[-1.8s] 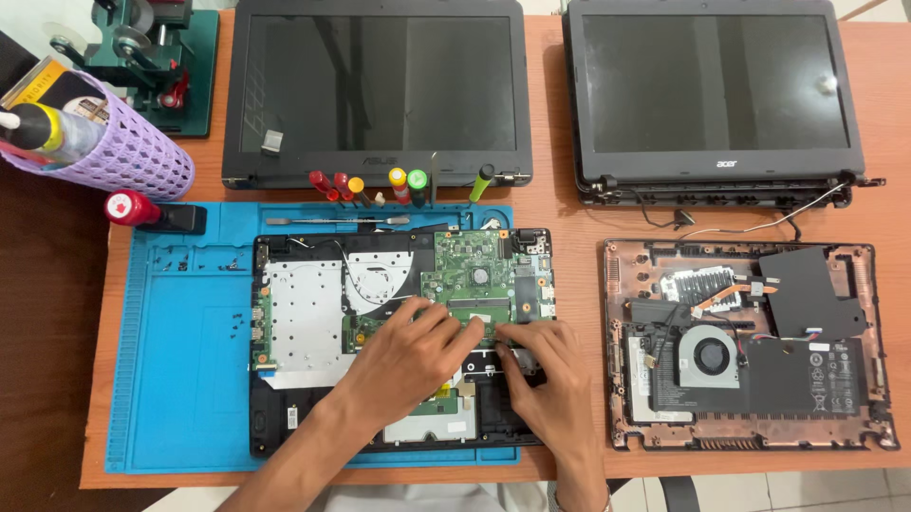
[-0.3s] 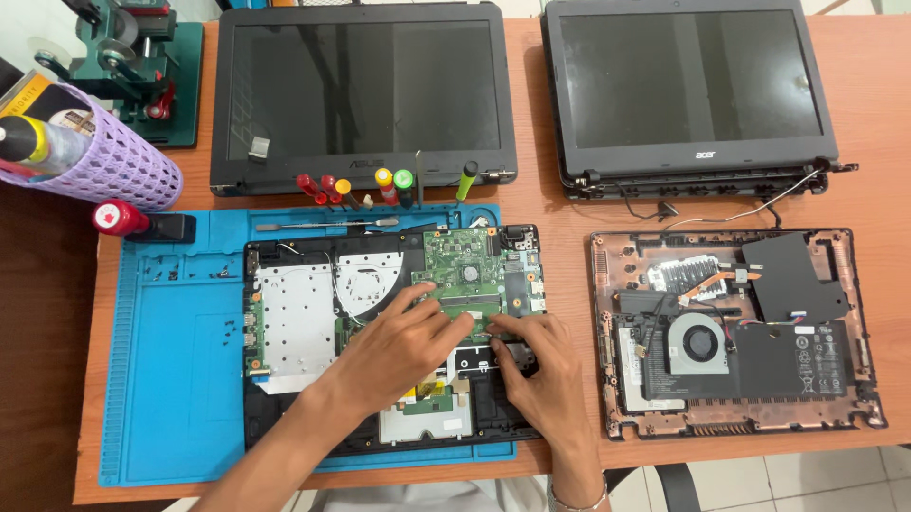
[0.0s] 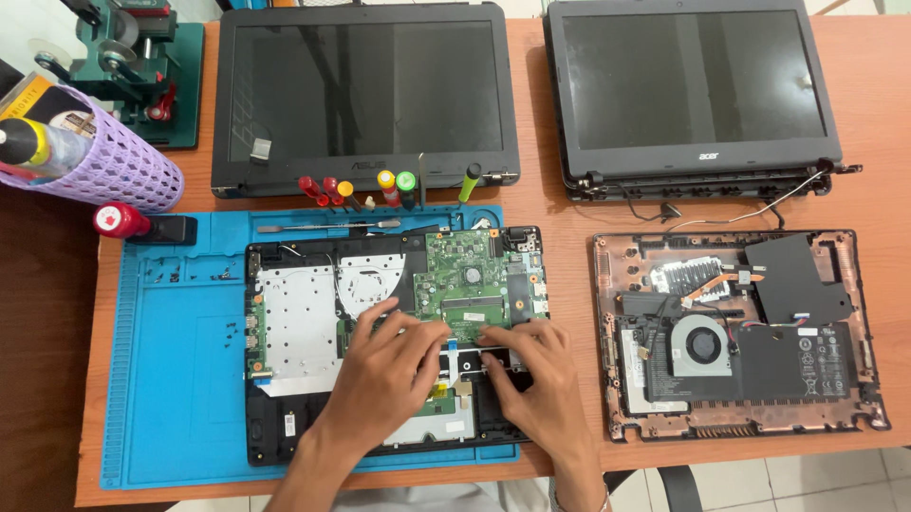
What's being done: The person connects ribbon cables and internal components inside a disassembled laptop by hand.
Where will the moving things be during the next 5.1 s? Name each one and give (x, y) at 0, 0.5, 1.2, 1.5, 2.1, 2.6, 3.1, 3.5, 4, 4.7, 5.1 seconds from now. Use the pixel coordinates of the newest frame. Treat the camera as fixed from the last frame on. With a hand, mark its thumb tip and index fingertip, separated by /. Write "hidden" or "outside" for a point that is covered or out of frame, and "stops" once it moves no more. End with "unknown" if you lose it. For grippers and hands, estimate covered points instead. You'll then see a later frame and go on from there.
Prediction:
left hand: (436, 351)/(442, 334) (432, 381)/(445, 355) (434, 398)/(444, 366) (380, 378)/(384, 359) (364, 373)/(363, 353) (362, 363)/(365, 340) stops
right hand: (487, 358)/(486, 328) (472, 372)/(462, 338) (470, 371)/(464, 334) (467, 370)/(462, 336) (412, 375)/(406, 337) (395, 377)/(381, 330) (395, 376)/(381, 320) (392, 375)/(380, 320) stops

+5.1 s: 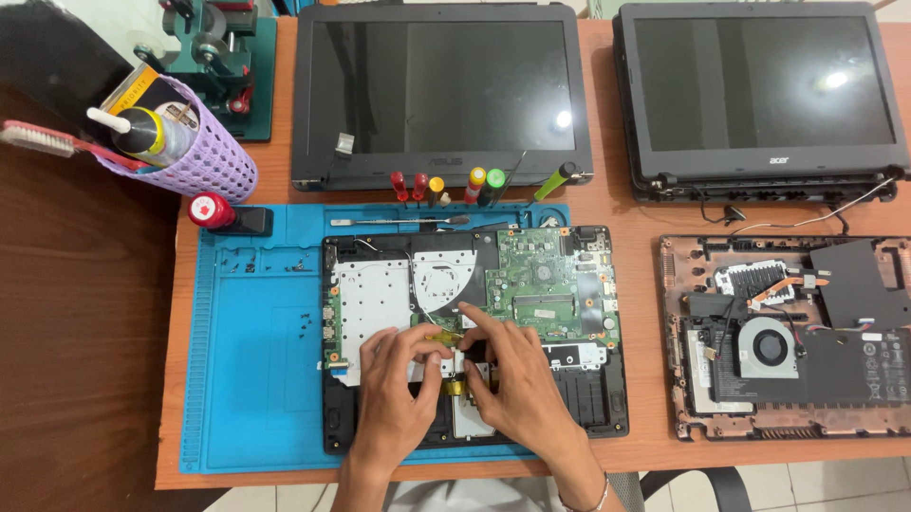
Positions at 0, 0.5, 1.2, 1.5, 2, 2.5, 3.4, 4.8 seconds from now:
white flat ribbon cable with blue ends: (353, 377) (353, 377) (353, 377) (353, 377) (428, 366) (438, 370) (443, 356) (449, 355)
left hand: (437, 355)/(436, 330) (409, 348)/(410, 328) (319, 378)/(320, 363) (391, 369)/(385, 351) (419, 354)/(424, 330) (420, 355)/(443, 330) (428, 356)/(454, 332) (435, 350)/(462, 333)
right hand: (468, 370)/(463, 305) (481, 364)/(475, 315) (477, 360)/(473, 318) (457, 363)/(448, 321) (452, 360)/(443, 315) (457, 357)/(452, 309) (467, 356)/(463, 303) (471, 350)/(478, 297)

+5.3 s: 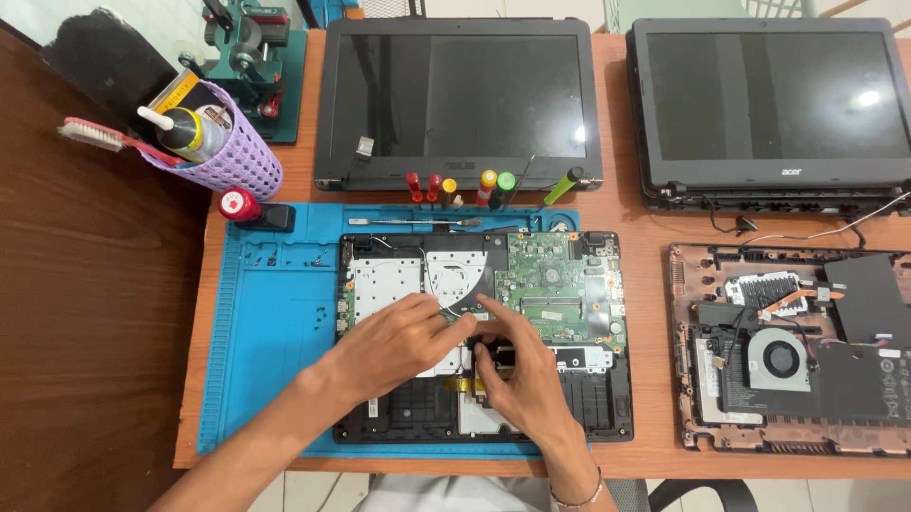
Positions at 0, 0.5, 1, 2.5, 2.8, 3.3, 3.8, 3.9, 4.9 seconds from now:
white flat ribbon cable with blue ends: (440, 367) (420, 368) (410, 372) (396, 368) (393, 369) (383, 371) (383, 375) (385, 375) (388, 368)
left hand: (432, 339)/(462, 317) (414, 366)/(406, 334) (419, 374)/(416, 347) (355, 366)/(368, 354) (343, 363)/(363, 342) (324, 374)/(318, 353) (330, 383)/(324, 358) (330, 381)/(322, 357) (357, 379)/(351, 364)
right hand: (478, 350)/(480, 297) (467, 375)/(458, 314) (463, 381)/(452, 319) (392, 384)/(371, 327) (392, 382)/(371, 327) (385, 387)/(357, 331) (382, 390)/(353, 332) (382, 391)/(354, 333) (383, 380)/(364, 334)

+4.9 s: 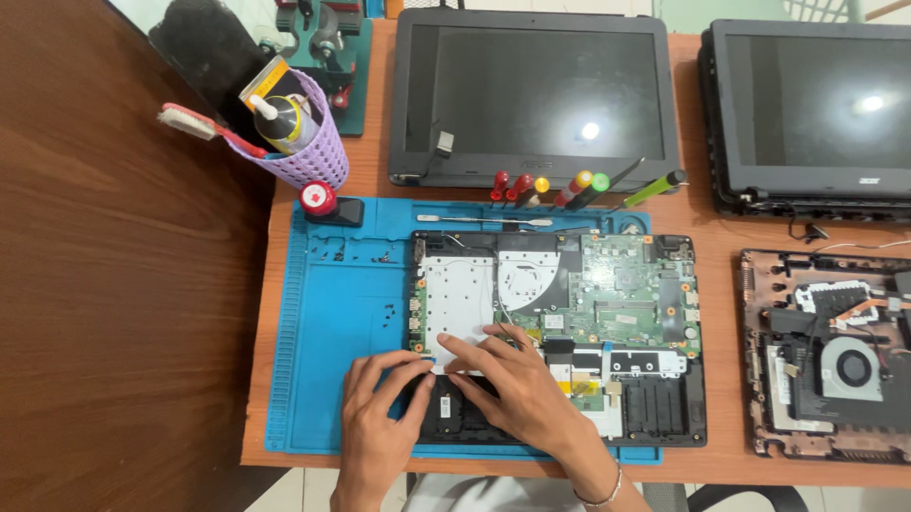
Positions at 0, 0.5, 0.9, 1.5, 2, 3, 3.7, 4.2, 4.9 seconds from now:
white flat ribbon cable with blue ends: (463, 368) (480, 356) (482, 352) (573, 336) (755, 387) (866, 373) stops
left hand: (429, 379)/(425, 363) (429, 365)/(424, 354) (433, 360)/(427, 351) (531, 346)/(525, 331) (722, 366)/(724, 355) (845, 383)/(842, 358) (820, 367)/(810, 356) (649, 331)/(636, 333) (513, 361)/(515, 347)
right hand: (457, 381)/(445, 334) (529, 365)/(527, 336) (542, 358)/(541, 347) (640, 357)/(636, 333) (826, 404)/(820, 385) outside outside (807, 370)/(815, 358) (613, 374)/(617, 342)

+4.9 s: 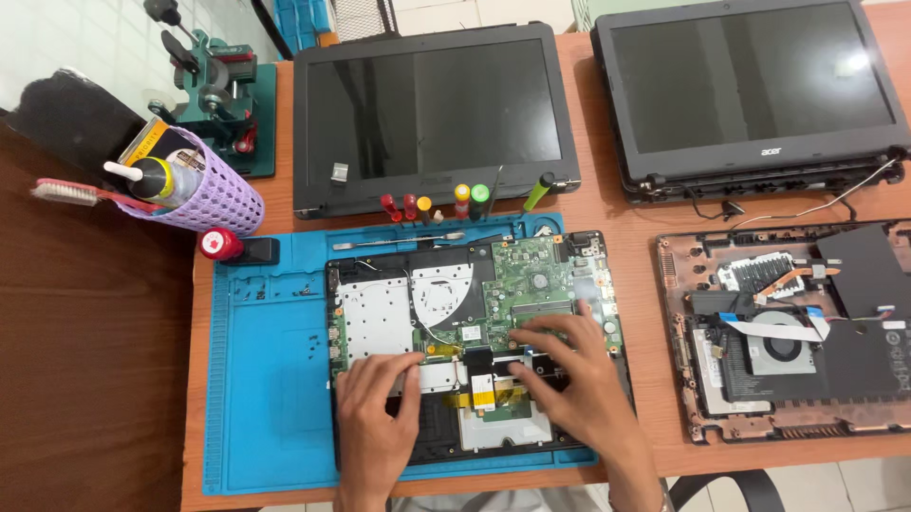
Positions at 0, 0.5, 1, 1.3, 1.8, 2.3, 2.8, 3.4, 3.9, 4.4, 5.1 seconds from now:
left hand: (416, 369)/(418, 355) (431, 376)/(434, 362) (430, 390)/(441, 372) (443, 388)/(440, 365) (464, 401)/(446, 357) (484, 416)/(472, 370) (483, 401)/(479, 374) (490, 417)/(481, 378) (494, 406)/(493, 376) (498, 405)/(496, 380) (514, 396)/(510, 383)
right hand: (515, 369)/(514, 336) (493, 379)/(495, 368) (507, 397)/(492, 395) (513, 399)/(493, 401) (531, 398)/(519, 362) (554, 403)/(551, 365) (526, 406)/(535, 377) (523, 400)/(531, 378) (527, 421)/(541, 394) (545, 404)/(551, 399) (572, 381)/(574, 363)

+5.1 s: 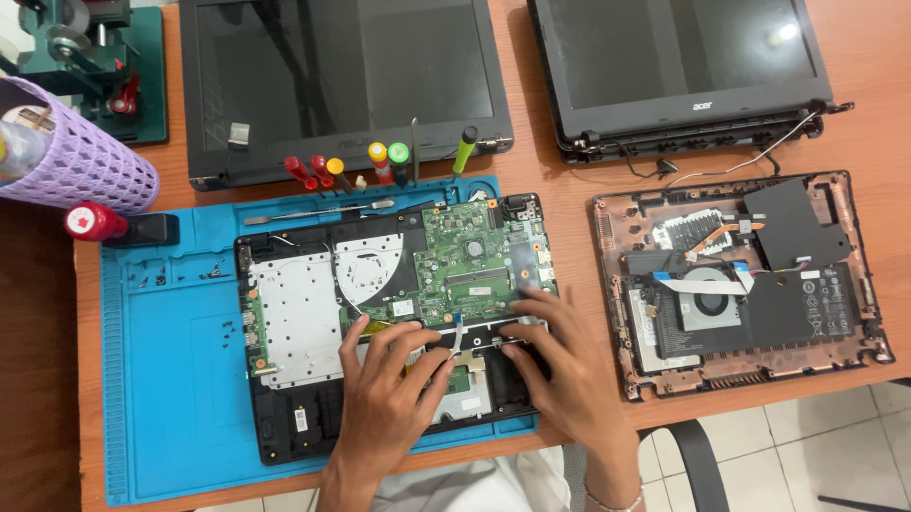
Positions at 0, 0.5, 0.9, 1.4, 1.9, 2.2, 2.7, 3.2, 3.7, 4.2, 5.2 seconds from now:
left hand: (451, 370)/(446, 357) (464, 385)/(456, 353) (472, 380)/(466, 354) (516, 382)/(520, 356) (536, 380)/(542, 348) (535, 378)/(544, 348) (539, 385)/(549, 348) (542, 381)/(542, 339) (553, 384)/(556, 343) (540, 377)/(544, 342) (550, 405)/(546, 345)
right hand: (508, 351)/(510, 333) (551, 352)/(551, 326) (552, 376)/(561, 318) (587, 355)/(567, 321) (617, 382)/(569, 342) (616, 377)/(571, 340) (607, 373)/(571, 341) (608, 377)/(570, 341) (594, 376)/(570, 338) (602, 382)/(568, 339) (606, 386)/(572, 342)

